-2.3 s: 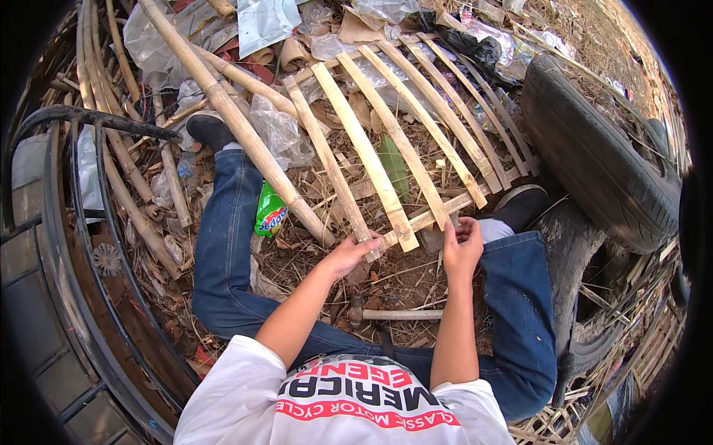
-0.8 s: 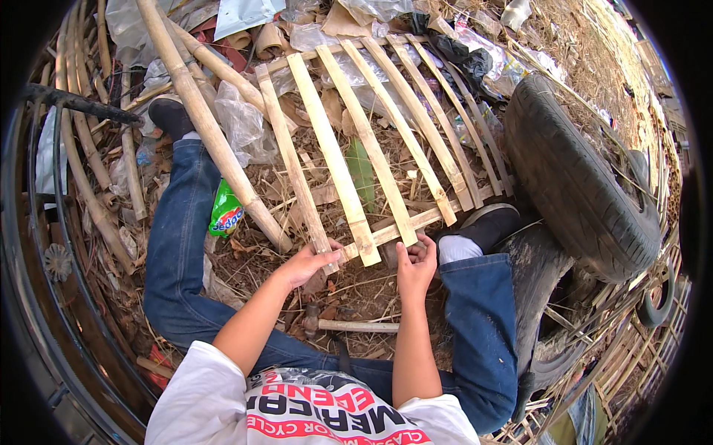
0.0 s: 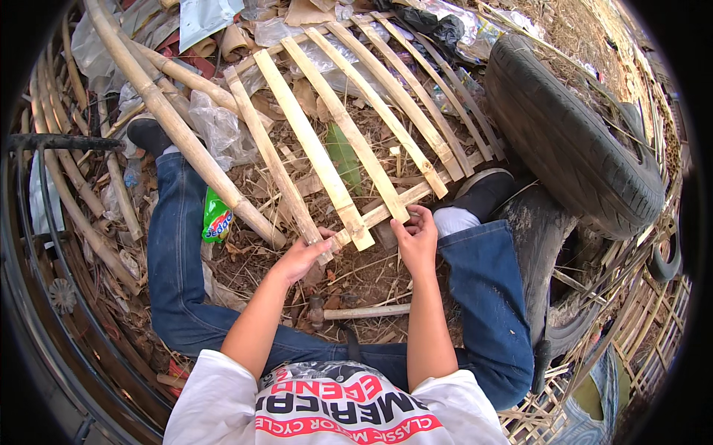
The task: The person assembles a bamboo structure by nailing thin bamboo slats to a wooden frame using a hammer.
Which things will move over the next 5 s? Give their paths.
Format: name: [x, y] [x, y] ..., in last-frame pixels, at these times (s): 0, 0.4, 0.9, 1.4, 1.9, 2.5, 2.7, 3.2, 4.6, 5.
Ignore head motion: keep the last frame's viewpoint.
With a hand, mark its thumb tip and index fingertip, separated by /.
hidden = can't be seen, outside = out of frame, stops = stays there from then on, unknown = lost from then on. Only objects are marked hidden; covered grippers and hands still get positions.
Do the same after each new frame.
left hand: [331, 243]/[336, 235] [329, 243]/[332, 234] [331, 243]/[335, 233] [327, 242]/[332, 230] [326, 241]/[331, 231] [330, 242]/[332, 230] [330, 241]/[333, 229] [332, 242]/[334, 228] [358, 227]/[353, 202] [357, 224]/[354, 201]

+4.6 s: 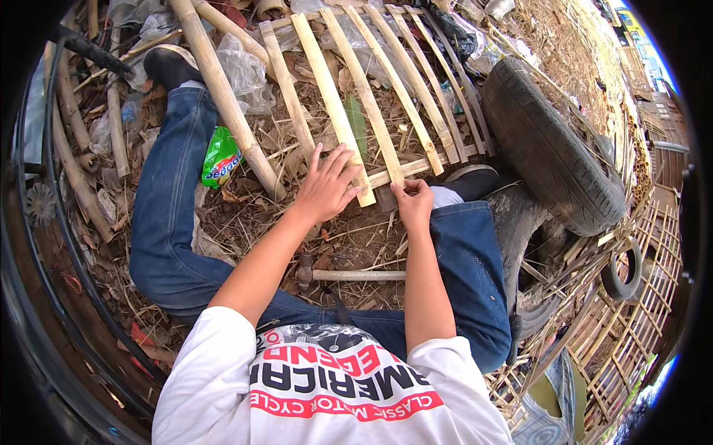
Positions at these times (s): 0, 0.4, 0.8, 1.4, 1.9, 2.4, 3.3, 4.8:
thin bamboo slat: [370, 98] [373, 105] [381, 125] stops
right hand: [392, 185]/[404, 185] [392, 183]/[405, 183] [404, 217]/[416, 211] [513, 355]/[522, 351] [475, 350]/[477, 343] [435, 282]/[436, 279] [434, 288]/[437, 286] [431, 271]/[435, 268]

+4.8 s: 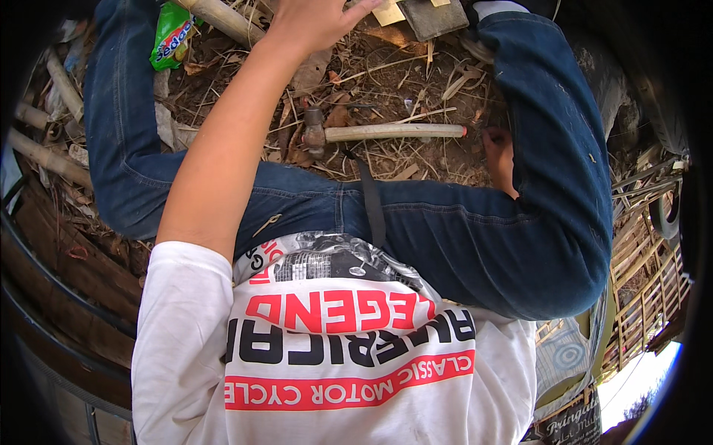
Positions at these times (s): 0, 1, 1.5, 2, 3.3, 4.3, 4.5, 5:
small metal nail: hidden hidden [582, 103] [456, 1] outside outside stops
left hand: outside [380, 8]/outside [383, 11]/outside [401, 11]/outside outside outside stops
right hand: [485, 132]/[489, 129] [498, 232]/[502, 225] [577, 107]/[588, 83] outside/[448, 0] outside stops

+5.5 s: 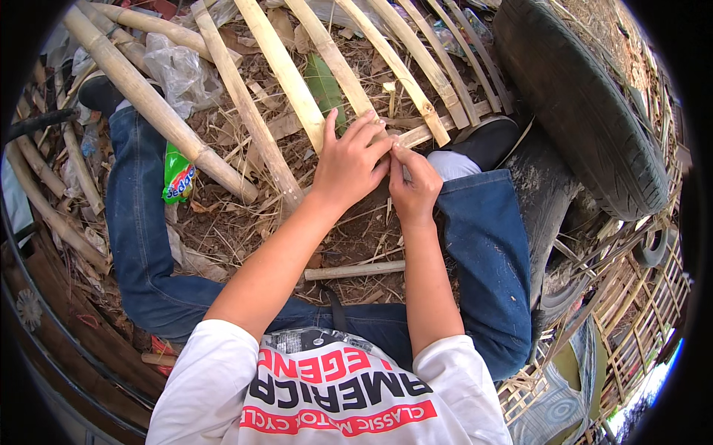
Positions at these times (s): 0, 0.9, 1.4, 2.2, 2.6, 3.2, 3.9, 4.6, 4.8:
right hand: [396, 154]/[396, 147] [393, 155]/[393, 148] [390, 157]/[390, 148] [396, 157]/[393, 149] [402, 159]/[394, 147] [398, 146]/[400, 145] [400, 143]/[400, 148] [413, 143]/[413, 146] [388, 216]/[396, 213]

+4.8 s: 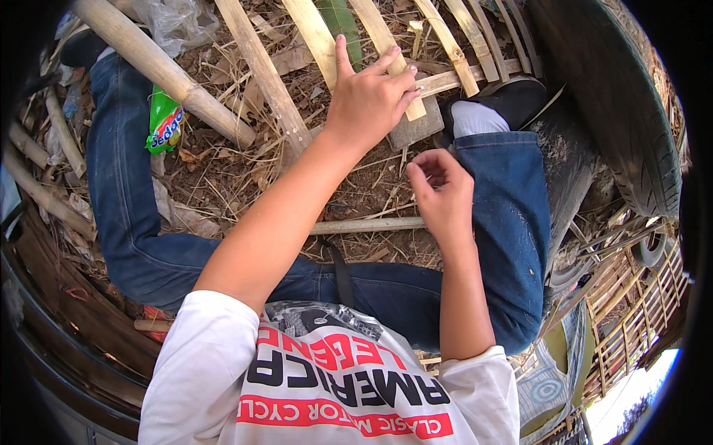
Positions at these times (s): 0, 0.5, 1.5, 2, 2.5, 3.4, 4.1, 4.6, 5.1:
hammer with wooden handle: [356, 226] [358, 226] [470, 165] [461, 154] [457, 158] [452, 153] [457, 152] [452, 154] [450, 151]
right hand: [407, 167]/[415, 164] [346, 229]/[347, 222] [464, 155]/[453, 194] [458, 140]/[447, 178] [456, 143]/[444, 183] [473, 134]/[448, 174] [474, 137]/[449, 175] [473, 135]/[450, 176] [473, 130]/[451, 173]

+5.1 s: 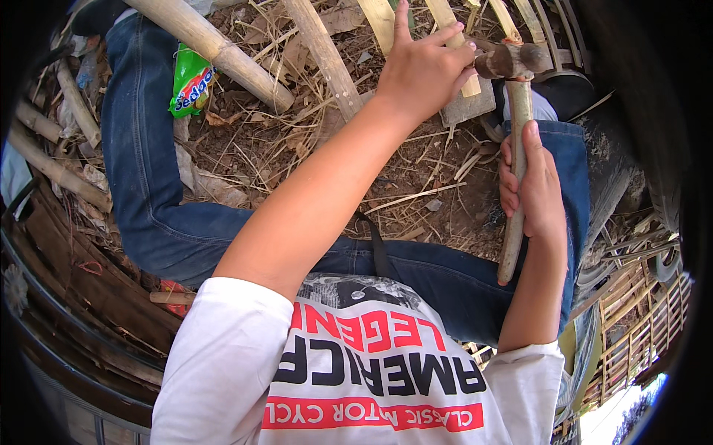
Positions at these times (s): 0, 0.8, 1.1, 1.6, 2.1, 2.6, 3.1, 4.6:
hammer with wooden handle: [521, 136] [547, 137] [541, 136] [546, 136] [523, 141] [523, 139] [520, 138] [547, 141]
right hand: [531, 117]/[504, 158] [564, 122]/[529, 157] [556, 119]/[522, 159] [561, 120]/[530, 155] [533, 118]/[508, 160] [534, 118]/[507, 157] [530, 117]/[503, 156] [559, 121]/[525, 160]

